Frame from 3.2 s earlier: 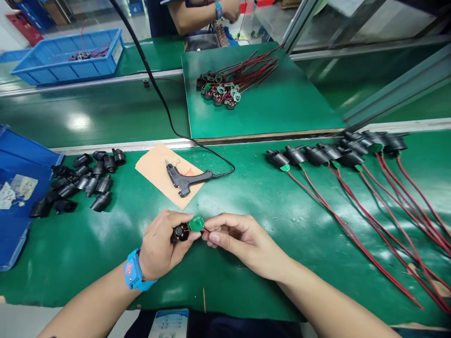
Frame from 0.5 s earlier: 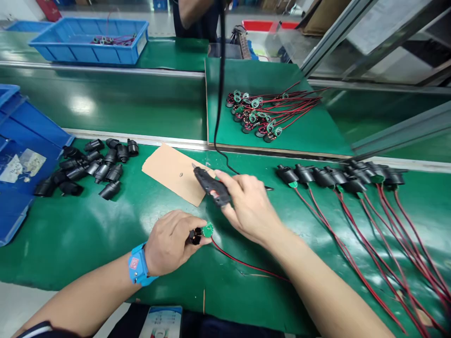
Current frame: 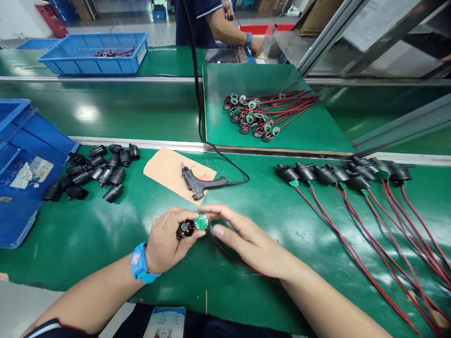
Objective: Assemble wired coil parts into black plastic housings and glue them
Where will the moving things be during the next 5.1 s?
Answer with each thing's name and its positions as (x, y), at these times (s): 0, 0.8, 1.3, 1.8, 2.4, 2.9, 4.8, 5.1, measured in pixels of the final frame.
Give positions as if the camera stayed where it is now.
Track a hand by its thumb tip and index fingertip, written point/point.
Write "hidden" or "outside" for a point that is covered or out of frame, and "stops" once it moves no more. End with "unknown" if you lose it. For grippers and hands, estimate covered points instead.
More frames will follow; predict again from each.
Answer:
black housing with wired coil: (186, 228) (199, 225) (200, 227) (202, 223) (198, 225) (206, 228) (350, 269) (294, 226)
left hand: (204, 230)/(199, 217) (208, 233)/(200, 205) (203, 229)/(209, 216) (205, 225)/(213, 218) (203, 227)/(209, 216) (212, 234)/(214, 219) unknown
right hand: (212, 225)/(200, 209) (220, 230)/(213, 226) (222, 238)/(210, 226) (224, 236)/(209, 226) (209, 241)/(205, 237) (210, 231)/(210, 220) (332, 304)/(344, 260) (338, 292)/(352, 276)

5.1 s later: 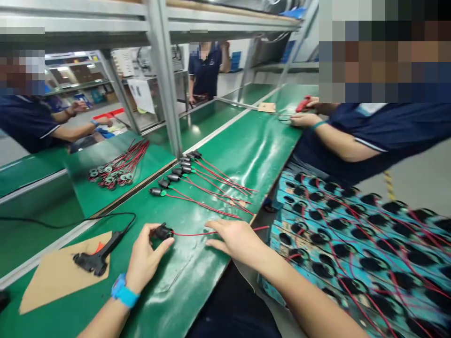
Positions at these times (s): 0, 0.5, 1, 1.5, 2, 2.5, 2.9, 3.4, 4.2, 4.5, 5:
small bunch of black housings with red wires: (189, 161) (189, 161) (189, 161) (189, 161) (193, 159) (200, 152) (202, 151) (207, 149) (208, 148) (214, 145) (231, 134)
larger bunch of black housings with red wires: (169, 180) (169, 180) (176, 171) (178, 169) (188, 165) (187, 167) (189, 161) (198, 160) stops
left hand: (171, 236)/(163, 229) (169, 240)/(163, 228) (170, 242)/(164, 228) (183, 184)/(174, 173) (194, 172)/(188, 164) (204, 170)/(195, 160) (200, 158)/(193, 152) (200, 154)/(197, 150) (205, 156)/(203, 147) (211, 151)/(209, 147) (232, 139)/(228, 136)
right hand: (206, 244)/(206, 228) (152, 202)/(147, 188) (164, 184)/(162, 174) (203, 161)/(202, 155) (191, 158)/(192, 152) (198, 158)/(199, 146) (205, 154)/(206, 145) (210, 148)/(212, 145) (221, 172)/(218, 168) (233, 166)/(230, 162) (252, 150)/(251, 145)

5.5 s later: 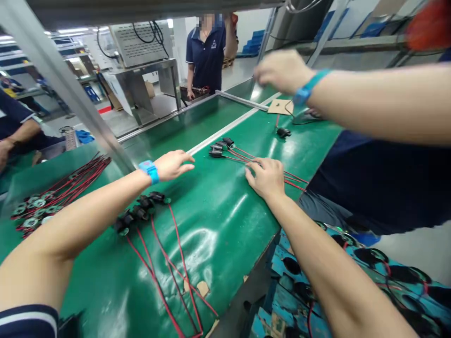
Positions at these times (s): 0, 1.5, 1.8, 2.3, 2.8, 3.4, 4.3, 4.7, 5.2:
black housing with wired coil: outside outside outside outside outside outside (92, 301) (109, 258) (109, 260)
larger bunch of black housings with red wires: (141, 211) (140, 206) (157, 193) (193, 174) (206, 162) (208, 166) stops
left hand: (192, 167)/(194, 163) (128, 222)/(142, 205) (145, 211)/(157, 195) (182, 191)/(189, 177) unknown
right hand: (246, 170)/(243, 169) (189, 264)/(182, 254) (209, 242)/(202, 235) (247, 212)/(240, 210) (252, 191)/(256, 190) (250, 188)/(252, 185) (86, 305)/(103, 296) (97, 262)/(116, 246) (59, 232)/(67, 215)

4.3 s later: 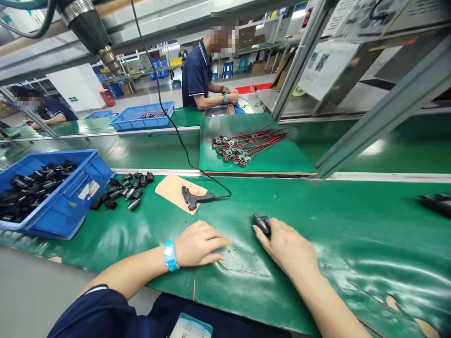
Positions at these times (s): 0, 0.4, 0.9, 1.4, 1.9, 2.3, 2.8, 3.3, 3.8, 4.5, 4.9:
black housing with wired coil: (262, 225) (297, 211) (295, 213) stops
black plastic housing: (134, 205) (135, 204) (204, 229) (189, 213) (187, 222) (189, 224) (198, 227) (199, 232) (203, 230) (203, 227) (191, 220)
coil with green circuit board and red wire: hidden hidden (250, 161) (224, 199) (206, 229) (208, 234) (214, 227) (206, 236) (209, 236) (210, 233) (199, 223)
left hand: (226, 258)/(228, 240) (138, 205)/(132, 199) (204, 237)/(204, 231) (200, 217)/(200, 216) (203, 238)/(206, 229) (204, 242)/(204, 229) (204, 242)/(204, 229) (205, 249)/(207, 235) (208, 243)/(211, 231) (205, 238)/(212, 230) (200, 230)/(199, 216)
right hand: (257, 224)/(269, 230) (285, 206)/(300, 207) (242, 165)/(249, 157) (216, 202)/(220, 194) (213, 229)/(207, 225) (201, 239)/(200, 228) (206, 233)/(205, 220) (206, 238)/(201, 221) (214, 236)/(205, 225) (205, 237)/(202, 223) (203, 223)/(206, 228)

